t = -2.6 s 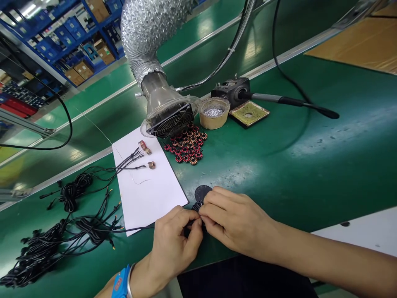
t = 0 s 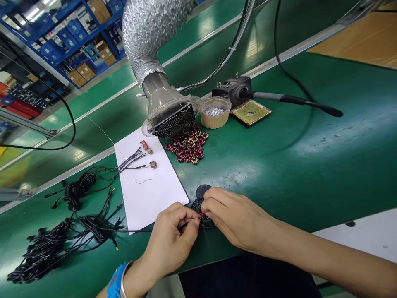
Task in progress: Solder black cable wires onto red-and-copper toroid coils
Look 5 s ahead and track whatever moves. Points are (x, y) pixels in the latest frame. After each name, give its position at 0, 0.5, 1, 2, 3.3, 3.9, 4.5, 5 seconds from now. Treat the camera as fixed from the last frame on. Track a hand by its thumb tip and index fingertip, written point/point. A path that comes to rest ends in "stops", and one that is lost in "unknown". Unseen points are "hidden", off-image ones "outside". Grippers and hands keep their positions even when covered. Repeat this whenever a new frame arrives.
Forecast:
black cable with bundled middle: (97, 228) (97, 228) (98, 229) (98, 229) (99, 231) (104, 226) stops
left hand: (196, 220)/(201, 224) (201, 221)/(204, 223) (203, 224)/(205, 225) (206, 225)/(207, 224) (205, 221)/(210, 215) (207, 218)/(208, 225) (206, 215)/(209, 216) (208, 218)/(211, 222)
right hand: (214, 210)/(207, 217) (213, 218)/(210, 226) (211, 220)/(211, 232) (216, 223)/(216, 231) (214, 215)/(213, 218) (217, 211)/(215, 216) (219, 212)/(214, 215) (220, 210)/(216, 222)

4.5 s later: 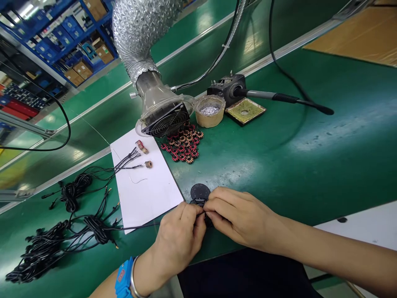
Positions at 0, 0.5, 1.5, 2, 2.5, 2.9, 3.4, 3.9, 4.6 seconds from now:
black cable with bundled middle: (97, 229) (99, 228) (99, 229) (100, 228) (102, 227) stops
left hand: (199, 215)/(203, 215) (202, 217)/(204, 221) (201, 216)/(205, 219) (202, 219)/(206, 221) (201, 218)/(205, 221) (202, 219)/(206, 227) (205, 223)/(208, 228) (199, 221)/(206, 220) (199, 219)/(206, 220)
right hand: (211, 211)/(207, 214) (212, 209)/(209, 221) (213, 211)/(209, 217) (219, 205)/(218, 214) (214, 210)/(214, 222) (215, 213)/(217, 223) (218, 215)/(217, 223) (217, 215)/(215, 221) (218, 217)/(211, 217)

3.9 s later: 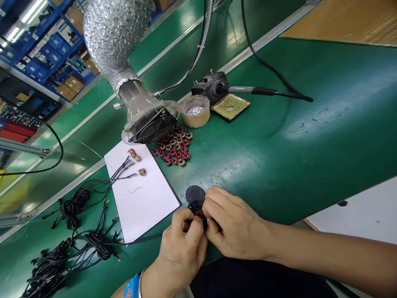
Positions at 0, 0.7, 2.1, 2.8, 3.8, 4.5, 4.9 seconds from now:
left hand: (195, 226)/(202, 224) (195, 224)/(202, 224) (199, 223)/(205, 224) (199, 222)/(205, 224) (196, 221)/(200, 218) (193, 217)/(200, 222) (196, 218)/(202, 221)
right hand: (212, 217)/(210, 225) (213, 220)/(206, 221) (213, 217)/(210, 222) (209, 213)/(212, 226) (298, 256)/(338, 276) (206, 211)/(206, 216) (208, 211)/(209, 219)

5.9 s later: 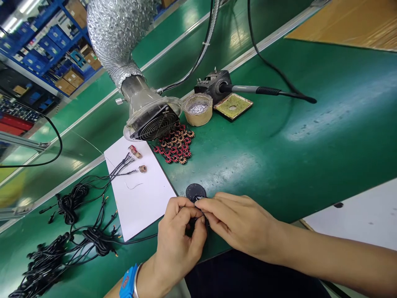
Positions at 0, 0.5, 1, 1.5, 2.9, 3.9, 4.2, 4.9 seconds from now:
right hand: (210, 212)/(198, 211) (214, 202)/(204, 207) (212, 213)/(200, 220) (212, 211)/(196, 209) (212, 214)/(212, 224) (208, 212)/(211, 223) (207, 211)/(212, 224) (213, 203)/(212, 214)

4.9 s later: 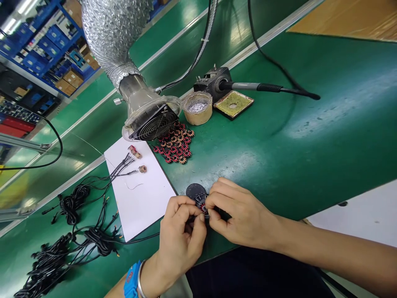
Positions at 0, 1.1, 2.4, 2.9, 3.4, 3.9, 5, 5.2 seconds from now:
black cable with bundled middle: (102, 240) (101, 242) (98, 248) (97, 245) (98, 245) (99, 245) (102, 245) (102, 244)
right hand: (213, 204)/(213, 214) (256, 252)/(276, 265) (207, 210)/(207, 217) (209, 211)/(213, 218) (207, 215)/(208, 220) (211, 206)/(207, 212) (216, 211)/(218, 228) (216, 210)/(215, 222)

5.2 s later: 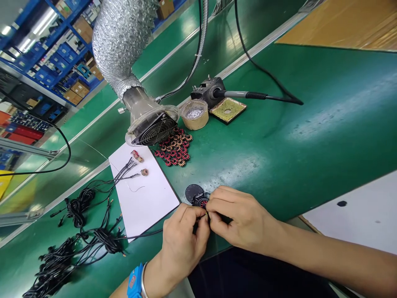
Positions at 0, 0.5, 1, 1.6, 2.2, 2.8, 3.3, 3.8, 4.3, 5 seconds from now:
right hand: (212, 208)/(212, 221) (211, 218)/(211, 224) (226, 230)/(232, 242) (210, 211)/(215, 220) (213, 205)/(209, 215) (211, 209)/(211, 215) (212, 204)/(211, 214) (212, 209)/(212, 216) (213, 209)/(218, 224) (218, 203)/(212, 214)

